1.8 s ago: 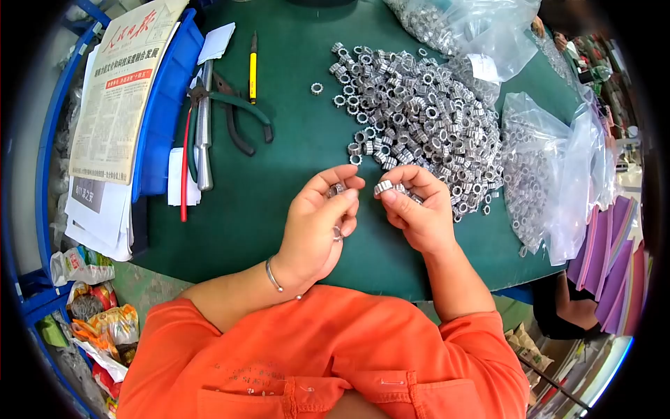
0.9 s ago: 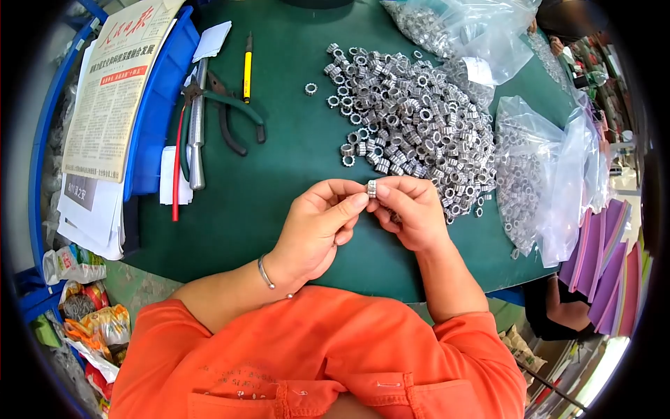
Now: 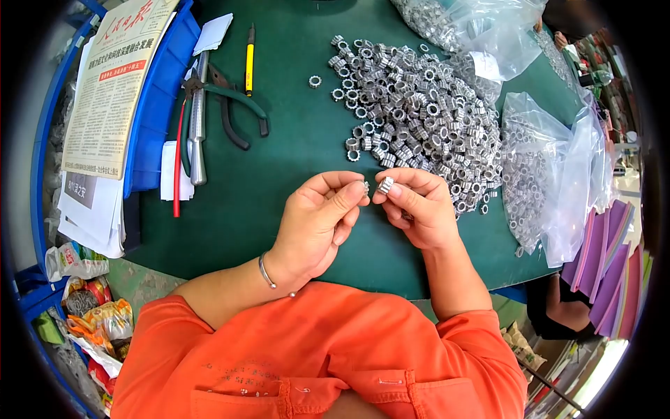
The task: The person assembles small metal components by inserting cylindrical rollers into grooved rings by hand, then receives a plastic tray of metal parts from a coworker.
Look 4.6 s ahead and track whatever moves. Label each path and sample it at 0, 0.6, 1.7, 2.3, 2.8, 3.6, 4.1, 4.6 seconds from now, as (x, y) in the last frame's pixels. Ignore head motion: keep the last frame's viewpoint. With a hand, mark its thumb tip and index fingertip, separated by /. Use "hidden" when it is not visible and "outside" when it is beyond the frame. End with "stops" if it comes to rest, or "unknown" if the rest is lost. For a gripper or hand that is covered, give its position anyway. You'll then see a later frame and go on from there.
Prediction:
small handful of metal rings: (406, 215) (409, 213) hidden hidden (392, 186) (409, 185) (375, 189) (405, 198)
few metal rings: hidden (364, 186) (307, 196) (317, 194) (325, 193) (298, 160) (297, 171) (330, 194)
grooved metal ring: hidden hidden hidden (346, 178) (346, 178) (346, 178) (347, 188) (369, 188)
left hand: (351, 186)/(360, 178) (355, 187)/(361, 179) (305, 164)/(309, 149) (318, 169)/(320, 159) (349, 177)/(356, 183) (301, 153)/(312, 142) (316, 166)/(312, 157) (357, 185)/(362, 184)
right hand: (391, 185)/(381, 174) (406, 190)/(398, 181) (356, 153)/(359, 146) (357, 165)/(359, 158) (363, 185)/(365, 166) (418, 160)/(405, 164) (358, 190)/(360, 182) (375, 191)/(382, 184)

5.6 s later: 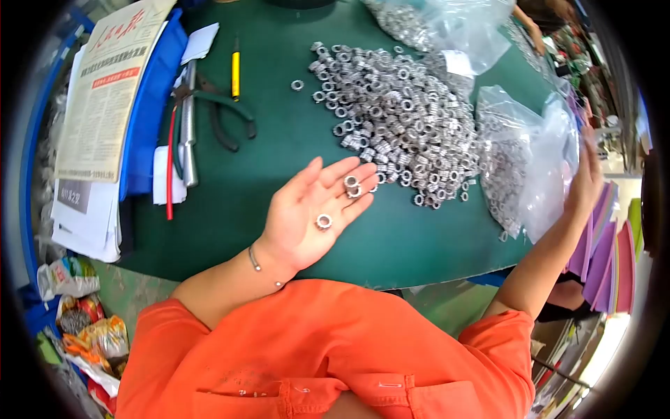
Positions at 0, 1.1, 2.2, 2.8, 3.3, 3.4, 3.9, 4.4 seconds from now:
few metal rings: (351, 188) (323, 188) hidden hidden hidden (317, 181) stops
left hand: (317, 158)/(359, 160) (346, 182)/(344, 172) (338, 172)/(342, 173) (323, 192)/(314, 159) (324, 164)/(324, 160) (342, 174)/(341, 168) stops
right hand: (584, 148)/(583, 136) (357, 187)/(363, 172) (356, 181)/(355, 167) (370, 174)/(359, 162) (367, 174)/(357, 163) (364, 175)/(358, 160) (358, 181)/(352, 164) (357, 181)/(352, 164)

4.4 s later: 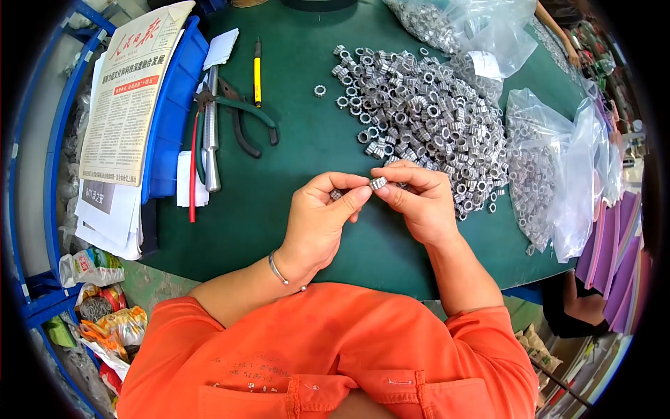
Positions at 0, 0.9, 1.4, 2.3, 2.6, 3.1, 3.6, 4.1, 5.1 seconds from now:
large handful of metal rings: hidden hidden hidden hidden hidden hidden (365, 190) (365, 209) (359, 201)
left hand: (366, 188)/(365, 182) (362, 185)/(364, 179) (362, 194)/(363, 178) (356, 124)/(347, 95) (403, 79)/(384, 43) (399, 125)/(386, 94) (377, 230)/(386, 181) (369, 229)/(376, 192) (368, 214)/(363, 192)
right hand: (379, 191)/(374, 174) (371, 196)/(371, 180) (373, 193)/(376, 182) (448, 159)/(444, 150) (478, 139)/(468, 128) (400, 192)/(392, 178) (441, 143)/(440, 132) (453, 151)/(459, 136) (450, 221)/(441, 213)

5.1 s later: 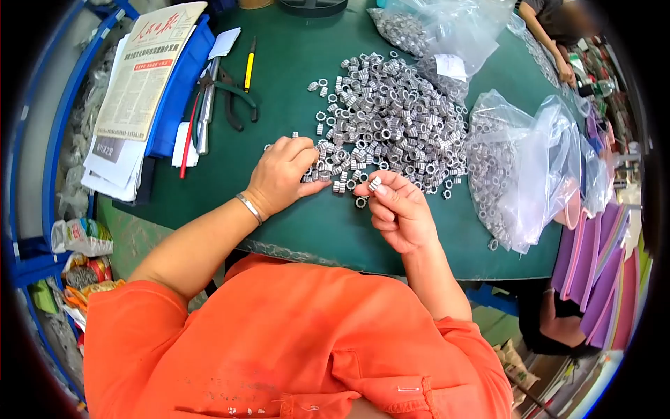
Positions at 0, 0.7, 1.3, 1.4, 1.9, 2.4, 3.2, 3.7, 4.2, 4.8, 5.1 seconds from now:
large handful of metal rings: (312, 168) (300, 161) (294, 149) (294, 150) (291, 151) (275, 128) (291, 145) (290, 148) (289, 149) (301, 168) (314, 195)
small handful of metal rings: hidden hidden hidden (388, 228) (386, 219) (402, 209) (378, 229) (376, 229) (381, 224) (379, 214) (376, 213)
grooved metal ring: hidden (375, 191) (373, 200) (374, 201) (365, 203) hidden hidden hidden hidden hidden hidden
left hand: (321, 181)/(314, 159) (317, 156)/(304, 154) (291, 122)/(307, 119) (294, 125)/(309, 121) (290, 125)/(304, 121) (271, 109)/(282, 101) (292, 123)/(305, 119) (290, 127)/(301, 125) (289, 127)/(299, 126) (301, 142)/(312, 145) (332, 178)/(334, 181)
right hand: (382, 184)/(374, 177) (378, 194)/(383, 188) (381, 201)/(375, 195) (382, 202)/(375, 195) (368, 209)/(368, 200) (382, 201)/(380, 200) (374, 201)/(365, 194) (372, 203)/(370, 197) (383, 204)/(377, 198) (361, 203)/(368, 199) (354, 204)/(361, 198)

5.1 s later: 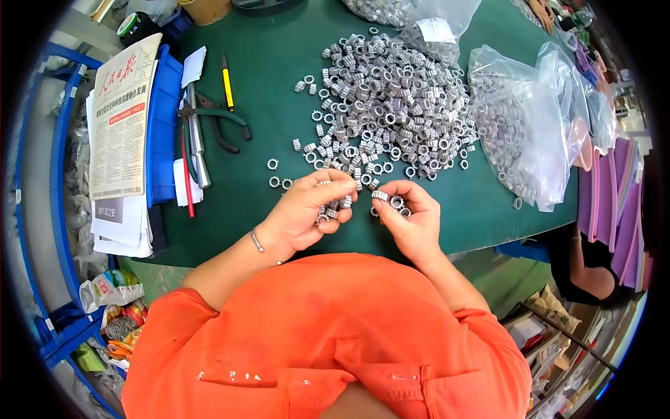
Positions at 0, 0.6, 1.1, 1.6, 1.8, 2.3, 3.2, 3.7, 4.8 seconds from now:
large handful of metal rings: (333, 204) (336, 204) (318, 197) (319, 197) (316, 197) (318, 198) (339, 203) (341, 207) (323, 197)
grooved metal ring: hidden hidden (373, 183) (378, 186) (375, 195) (378, 194) (370, 199) (373, 204) hidden
left hand: (347, 182)/(349, 184) (358, 190)/(357, 196) (328, 169)/(330, 175) (330, 171)/(331, 177) (326, 171)/(327, 176) (331, 172)/(331, 177) (359, 196)/(359, 199) (358, 197)/(361, 206) (332, 177)/(338, 182)
right hand: (376, 202)/(380, 194) (364, 207)/(368, 195) (383, 185)/(381, 176) (381, 187)/(381, 177) (381, 193)/(374, 184) (384, 191)/(378, 186) (367, 204)/(374, 195) (377, 208)/(376, 199) (390, 190)/(382, 185)

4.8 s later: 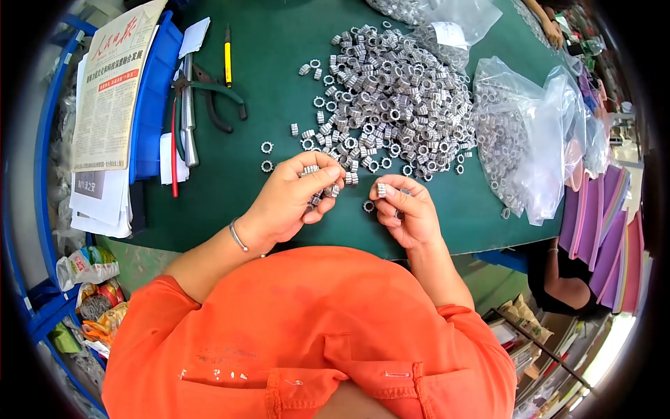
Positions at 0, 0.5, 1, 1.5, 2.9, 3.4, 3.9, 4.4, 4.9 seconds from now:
small handful of metal rings: (400, 214) (404, 179) (401, 191) (396, 207) (386, 200) (391, 188) (384, 197) stops
grooved metal ring: (374, 167) (373, 167) (372, 183) (381, 183) (373, 177) (367, 180) (360, 189) (363, 190) (367, 193)
right hand: (389, 187)/(382, 181) (382, 172)/(383, 166) (377, 183)/(376, 172) (390, 181)/(378, 175) (380, 174)/(369, 170) (366, 186)/(368, 177) (359, 194)/(365, 185) (360, 197)/(360, 185) (363, 199)/(360, 186)

